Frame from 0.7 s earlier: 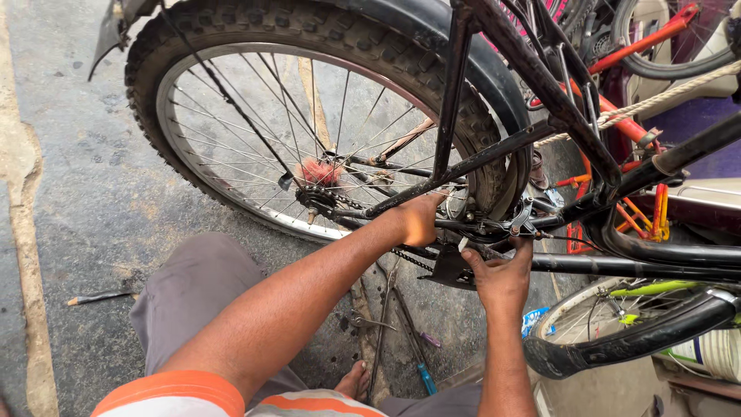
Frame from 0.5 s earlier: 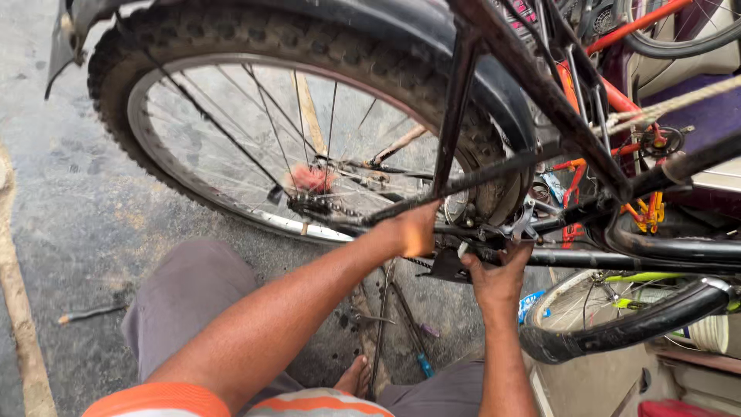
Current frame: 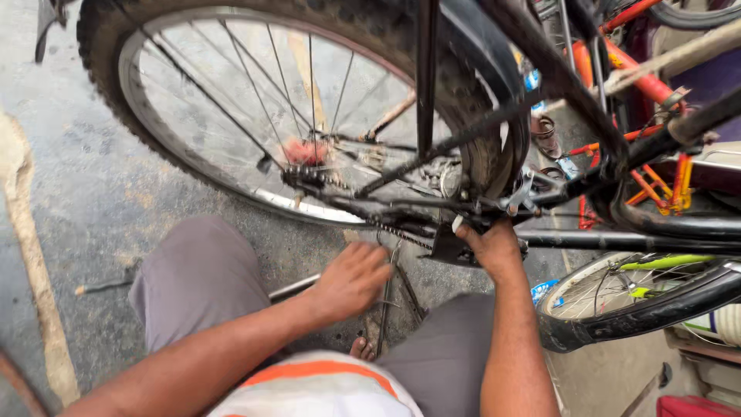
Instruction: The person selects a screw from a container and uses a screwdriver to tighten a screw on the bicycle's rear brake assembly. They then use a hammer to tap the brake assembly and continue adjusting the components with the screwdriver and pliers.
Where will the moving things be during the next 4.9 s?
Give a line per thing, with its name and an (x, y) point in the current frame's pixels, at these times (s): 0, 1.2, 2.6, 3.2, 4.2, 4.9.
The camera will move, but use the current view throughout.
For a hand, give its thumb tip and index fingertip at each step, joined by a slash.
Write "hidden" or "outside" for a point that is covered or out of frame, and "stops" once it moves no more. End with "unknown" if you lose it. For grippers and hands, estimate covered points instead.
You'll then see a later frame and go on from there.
metal-handled hammer: (296, 286) (383, 222) (388, 213) (359, 218) (330, 274) (333, 278)
left hand: (378, 276)/(389, 260) (378, 249)/(374, 253) (389, 222)/(379, 226) (366, 235)/(360, 236) (345, 297)/(336, 297) (331, 294)/(327, 288)
right hand: (454, 229)/(488, 206) (440, 211)/(497, 176) (438, 217)/(525, 200) (434, 216)/(525, 199) (462, 228)/(465, 232) (557, 244)/(556, 236)

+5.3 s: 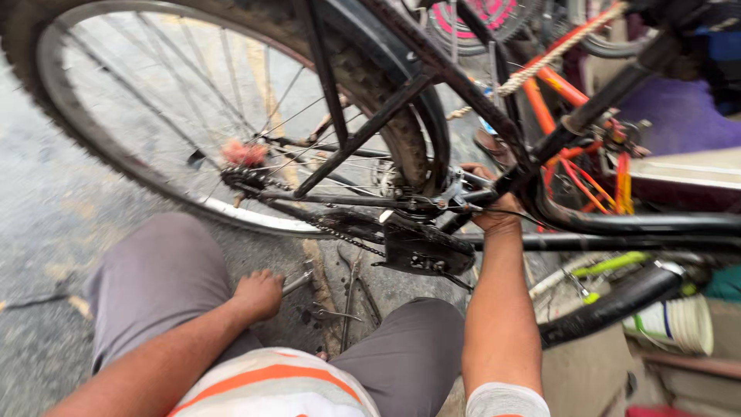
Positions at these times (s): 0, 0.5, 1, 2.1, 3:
metal-handled hammer: (289, 287) (319, 316) stops
steel pliers: (360, 285) (360, 285) (360, 285) (323, 308) (368, 245)
left hand: (278, 292)/(284, 278) (359, 260)/(355, 247) (381, 227)/(376, 189) (361, 208)/(349, 166) (368, 194)/(344, 153)
right hand: (477, 161)/(460, 163) (464, 155)/(454, 158) (447, 239)/(445, 244) (307, 295)/(310, 287) (363, 243)/(326, 229)

